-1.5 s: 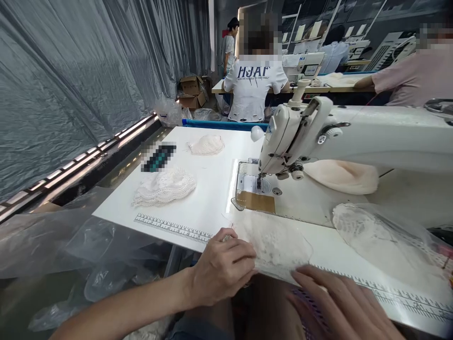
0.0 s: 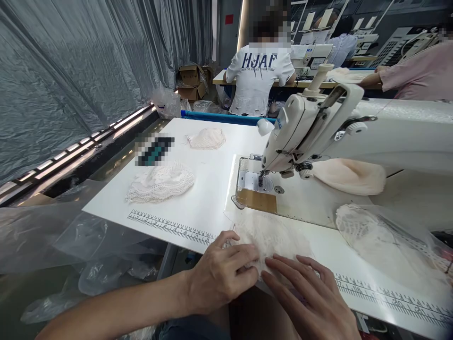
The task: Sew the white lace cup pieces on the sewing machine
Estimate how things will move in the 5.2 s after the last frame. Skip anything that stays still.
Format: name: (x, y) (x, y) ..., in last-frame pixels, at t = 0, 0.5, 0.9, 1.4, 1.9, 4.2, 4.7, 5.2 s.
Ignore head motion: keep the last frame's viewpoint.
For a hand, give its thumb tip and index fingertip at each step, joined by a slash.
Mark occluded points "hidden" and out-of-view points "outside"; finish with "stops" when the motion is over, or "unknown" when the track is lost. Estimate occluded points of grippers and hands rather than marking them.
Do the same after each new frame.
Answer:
white lace cup piece: (273, 241) (275, 240) (276, 242) (277, 253) (280, 252) (258, 174) (260, 175) (263, 174)
left hand: (253, 265)/(254, 273) (258, 269)/(265, 268) (263, 264)/(261, 268) (265, 263)/(263, 265) (264, 270)/(264, 264) (259, 192)/(264, 187) (257, 187)/(255, 193) (259, 188)/(258, 193)

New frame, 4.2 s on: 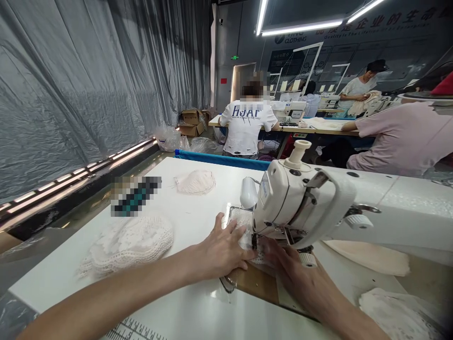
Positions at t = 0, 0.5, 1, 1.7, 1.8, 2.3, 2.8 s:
white lace cup piece: (248, 234) (249, 237) (252, 239) (251, 238) (250, 237) (246, 228) (238, 243)
left hand: (249, 263)/(256, 255) (246, 258)/(244, 266) (248, 260)/(248, 266) (243, 263)/(243, 267) (243, 263)/(244, 266) (238, 235)/(241, 240) (208, 241)/(206, 255)
right hand: (271, 256)/(260, 243) (267, 287)/(261, 276) (272, 283)/(261, 278) (272, 278)/(262, 274) (273, 278)/(262, 272) (273, 269)/(263, 253) (252, 291)/(245, 274)

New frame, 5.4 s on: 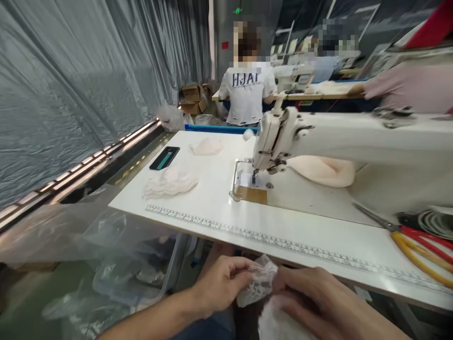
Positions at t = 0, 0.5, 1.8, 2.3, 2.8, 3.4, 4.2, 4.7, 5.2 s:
white lace cup piece with mesh: (268, 302) (252, 312) (240, 316) (237, 307) (243, 315) (241, 317) (234, 307) stops
left hand: (264, 276)/(271, 277) (250, 285)/(266, 293) (236, 298)/(240, 301) (238, 318)/(240, 305) (231, 313)/(232, 307) (230, 312)/(231, 306) (231, 302)/(227, 302) stops
right hand: (271, 295)/(270, 304) (247, 277)/(262, 296) (255, 325)/(243, 287) (246, 315)/(253, 317) (258, 338)/(261, 330) (253, 317)/(258, 332) (249, 322)/(251, 323) (248, 319)/(251, 324) unknown

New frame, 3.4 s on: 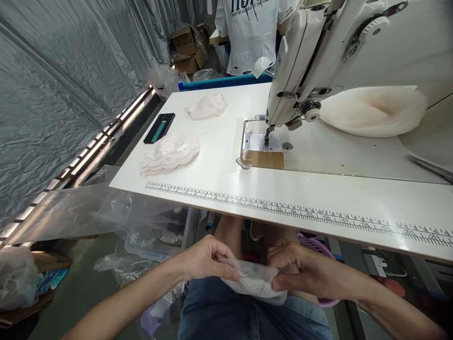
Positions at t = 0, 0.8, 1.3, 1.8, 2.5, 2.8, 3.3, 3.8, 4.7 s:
white lace cup piece with mesh: (255, 281) (247, 273) (247, 274) (246, 274) (249, 276) (247, 272) (251, 275) (253, 278) (251, 282)
left hand: (243, 281)/(243, 274) (244, 272)/(239, 269) (242, 272)/(238, 269) (242, 273)/(237, 269) (244, 283)/(245, 273) (245, 278)/(244, 270) stops
right hand: (268, 287)/(273, 297) (264, 291)/(265, 288) (263, 289)/(266, 290) unknown

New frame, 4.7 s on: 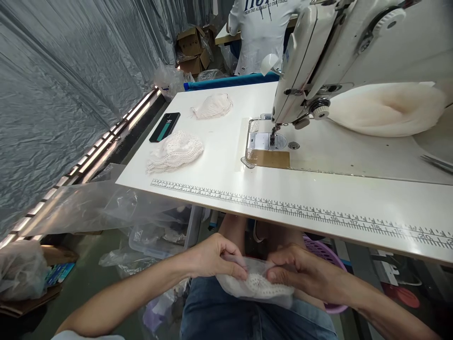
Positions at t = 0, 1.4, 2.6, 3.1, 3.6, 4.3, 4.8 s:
white lace cup piece with mesh: (255, 281) (284, 208) (277, 183) (283, 181) (289, 184) (287, 182) (285, 179)
left hand: (252, 280)/(246, 275) (340, 173)/(319, 170) (278, 211)/(280, 208) (274, 199)/(280, 206) (286, 193)/(281, 200) (284, 197)/(281, 201) (280, 195)/(285, 200)
right hand: (267, 278)/(288, 288) (316, 203)/(314, 168) (301, 189)/(300, 200) (319, 178)/(311, 193) unknown

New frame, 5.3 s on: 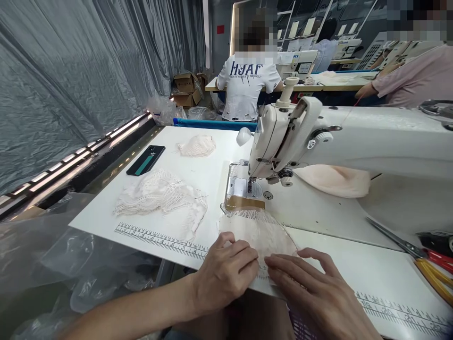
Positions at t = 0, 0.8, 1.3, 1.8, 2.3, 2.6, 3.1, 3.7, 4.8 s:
white lace cup piece with mesh: (259, 241) (256, 241) (243, 208) (243, 181) (243, 180) (245, 181) (246, 180) (244, 180) (238, 180)
left hand: (254, 258)/(259, 265) (259, 263)/(260, 267) (264, 250)/(246, 231) (258, 210)/(247, 195) (257, 211)/(248, 195) (256, 209)/(250, 200) (251, 205)/(249, 203) (250, 201)/(249, 201) (241, 199)/(234, 197)

